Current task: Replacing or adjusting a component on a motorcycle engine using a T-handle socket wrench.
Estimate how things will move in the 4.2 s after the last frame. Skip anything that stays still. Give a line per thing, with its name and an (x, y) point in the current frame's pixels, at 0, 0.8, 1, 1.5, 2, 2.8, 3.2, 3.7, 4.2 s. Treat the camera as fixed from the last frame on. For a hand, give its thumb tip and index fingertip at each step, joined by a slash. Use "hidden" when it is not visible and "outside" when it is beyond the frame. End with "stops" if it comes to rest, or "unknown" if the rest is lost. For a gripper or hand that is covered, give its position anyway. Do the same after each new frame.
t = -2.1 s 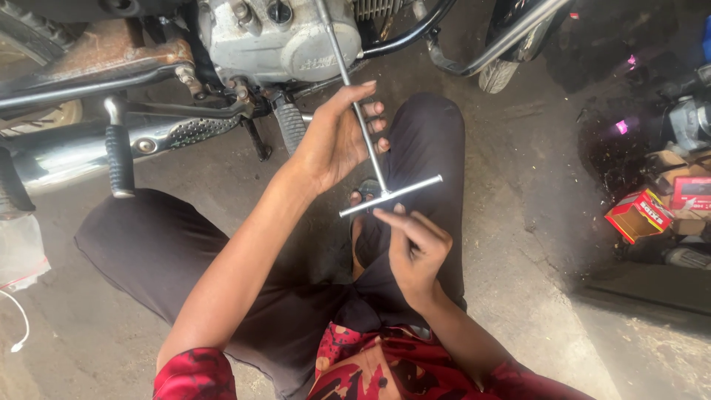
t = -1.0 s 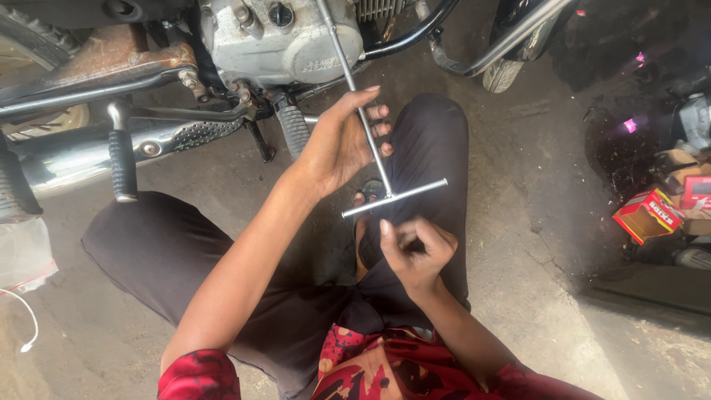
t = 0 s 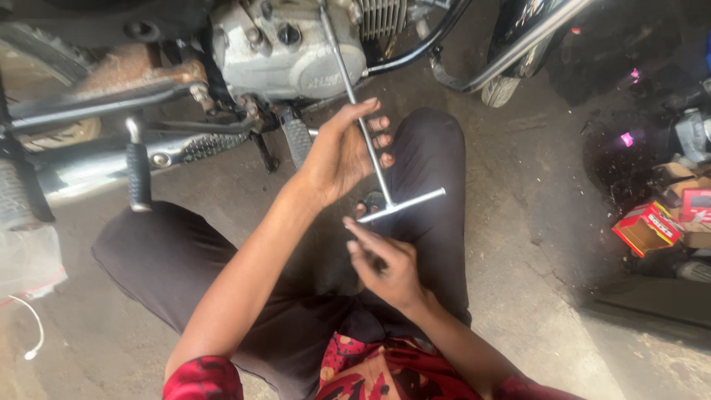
T-handle socket wrench: (361, 120) (356, 122) (358, 123) (354, 122) (323, 145) (334, 155) (341, 151) (349, 145) (351, 145)
long engine bolt: hidden outside outside outside (329, 2) outside (330, 5) (332, 11) (334, 15)
left hand: (366, 102)/(377, 107) (363, 106)/(370, 102) (363, 106)/(371, 100) (354, 109)/(372, 108) (335, 167)/(336, 141) (319, 142)/(344, 136) (333, 140)/(351, 135) (354, 140)/(366, 134) (359, 143)/(367, 140)
right hand: (353, 246)/(349, 217) (344, 268)/(355, 209) (369, 243)/(398, 193) (460, 226)/(451, 234) (327, 22)/(339, 12) (325, 12)/(335, 5) (326, 18)/(334, 15) (327, 31)/(338, 34) (328, 34)/(337, 38)

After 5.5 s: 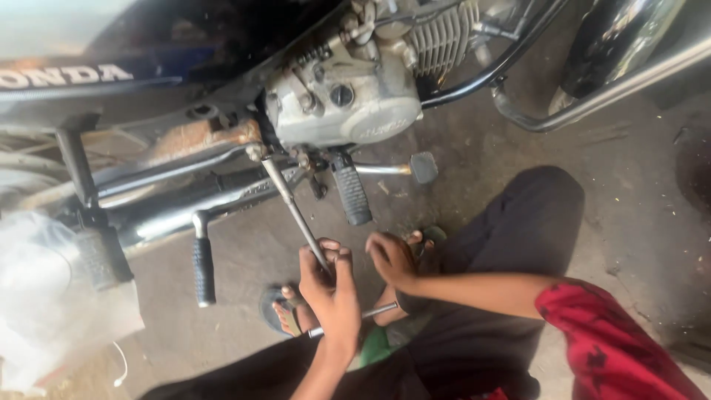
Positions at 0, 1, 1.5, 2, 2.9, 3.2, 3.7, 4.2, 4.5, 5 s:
T-handle socket wrench: (314, 247) (381, 236) (406, 214) (412, 270) (387, 248) (412, 267) (409, 272) stops
long engine bolt: hidden hidden hidden hidden (405, 87) (391, 90) (400, 77) (393, 83) stops
left hand: (342, 252)/(336, 249) (398, 242)/(399, 230) (426, 207)/(423, 195) (423, 227)/(421, 235) (379, 219)/(395, 230) (427, 237)/(427, 249) (441, 277)/(438, 275) (435, 270)/(434, 280) (434, 271)/(434, 283) (430, 266)/(436, 284)
right hand: (367, 243)/(370, 247) (350, 206)/(352, 204) (364, 258)/(365, 259) (428, 241)/(423, 246) (402, 102)/(402, 99) (386, 111)/(393, 105) (398, 92)/(402, 85) (389, 102)/(393, 96) stops

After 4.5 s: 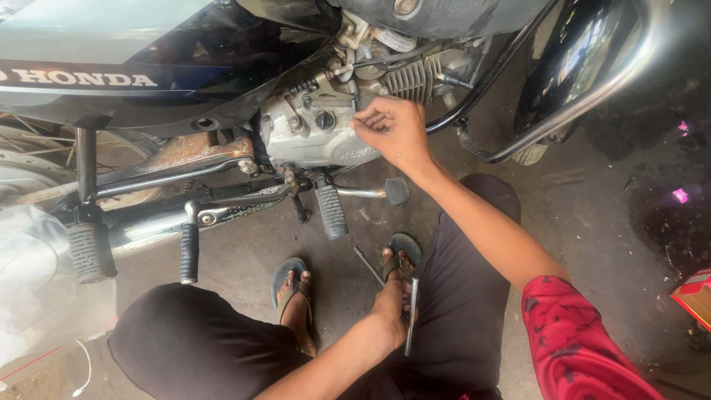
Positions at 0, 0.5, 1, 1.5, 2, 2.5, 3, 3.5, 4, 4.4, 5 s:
left hand: (405, 280)/(405, 290) (401, 275)/(406, 291) (407, 286)/(404, 291) (411, 292)/(408, 293) (411, 295)/(413, 298) stops
right hand: (353, 124)/(356, 119) (352, 121)/(355, 117) (351, 124)/(354, 115) (348, 124)/(353, 113) (347, 122)/(362, 102) (354, 120)/(369, 99) (360, 126)/(362, 111) (358, 124)/(359, 113) (352, 119)/(356, 111) (354, 119)/(366, 113) (358, 120)/(368, 115)

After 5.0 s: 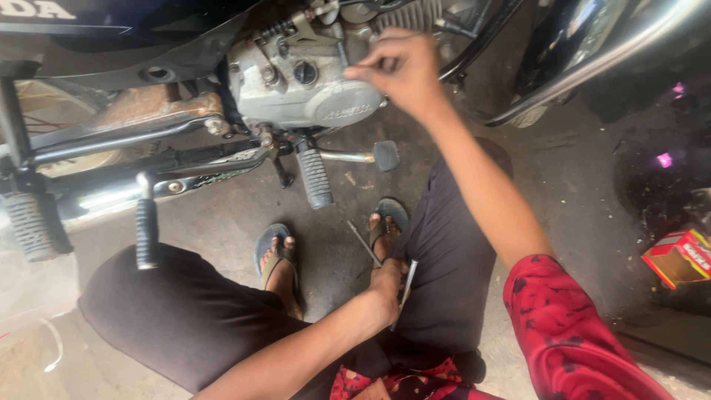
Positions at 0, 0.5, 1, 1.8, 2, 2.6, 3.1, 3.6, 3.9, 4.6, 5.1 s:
T-handle socket wrench: (379, 262) (379, 260) (376, 259) (380, 259) (376, 257) (372, 263) (375, 261) (378, 261) (379, 262) (377, 255) (398, 243)
long engine bolt: (343, 56) (339, 52) (330, 49) (340, 51) stops
left hand: (404, 266)/(403, 268) (404, 264)/(403, 266) (402, 265)/(384, 243) (403, 261)/(405, 262) (402, 261)/(402, 261) (396, 263)/(399, 268) (398, 261)/(400, 266) (404, 264)/(402, 264) (404, 265)/(403, 267) (397, 254)/(400, 255) (412, 280)/(403, 256)
right hand: (348, 73)/(360, 67) (345, 71)/(358, 66) (335, 66)/(347, 60) (343, 70)/(350, 53) (349, 72)/(356, 61) (341, 71)/(346, 68) (337, 70)/(352, 71) (337, 74)/(352, 66) (340, 72)/(350, 74) (335, 75)/(346, 64) (342, 67)/(349, 74)

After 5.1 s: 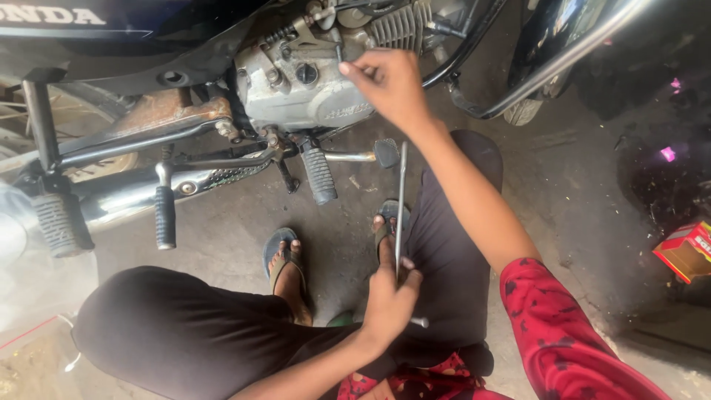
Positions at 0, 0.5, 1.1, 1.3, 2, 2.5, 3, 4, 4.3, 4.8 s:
T-handle socket wrench: (399, 236) (377, 202) (350, 181) (341, 176) (344, 177) (345, 176) (347, 176) (371, 161) (383, 166) (389, 169)
left hand: (413, 271)/(404, 249) (394, 248)/(391, 243) (373, 221)/(372, 223) (358, 205)/(362, 214) (338, 200)/(357, 228) (339, 197)/(351, 228) (340, 192)/(345, 221) (368, 176)/(375, 206) (381, 172)/(390, 192) (391, 178)/(424, 170)
right hand: (344, 68)/(351, 76) (396, 25)/(374, 51) (371, 53)/(376, 68) (369, 54)/(374, 70) (370, 49)/(370, 68) (368, 50)/(370, 69) (363, 50)/(367, 68) (346, 313)/(402, 218) (453, 273)/(477, 196) (407, 289)/(397, 259)

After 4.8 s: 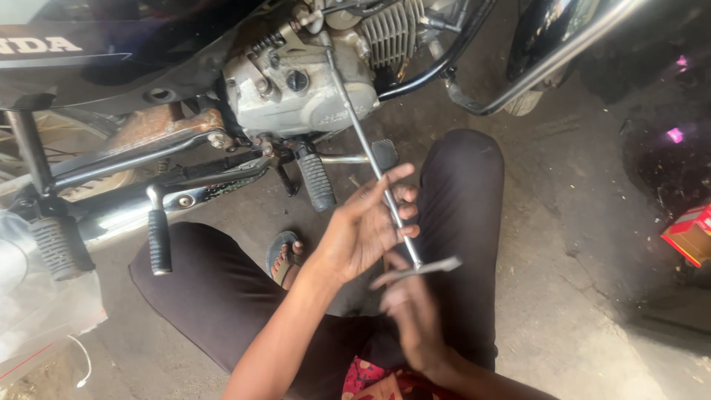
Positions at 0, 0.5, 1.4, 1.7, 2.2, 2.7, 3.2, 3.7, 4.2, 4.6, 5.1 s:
T-handle socket wrench: (377, 170) (372, 165) (372, 168) (369, 167) (368, 167) (367, 166) (368, 167) (362, 163) (365, 168) stops
left hand: (378, 180)/(412, 168) (368, 172)/(392, 163) (375, 170)/(390, 160) (371, 167)/(386, 160) (366, 164)/(382, 154) (356, 158)/(378, 148) (339, 149)/(375, 141) (393, 195)/(394, 182) (387, 211)/(383, 178) (389, 208)/(391, 184) (387, 205)/(399, 186)
right hand: (405, 288)/(394, 258) (378, 294)/(390, 245) (374, 313)/(381, 267) (373, 303)/(375, 267) (392, 282)/(422, 240) (353, 324)/(373, 262) (367, 286)/(355, 268) (368, 274)/(348, 280) (391, 277)/(346, 287) (334, 291)/(329, 302) (332, 290)/(327, 308)

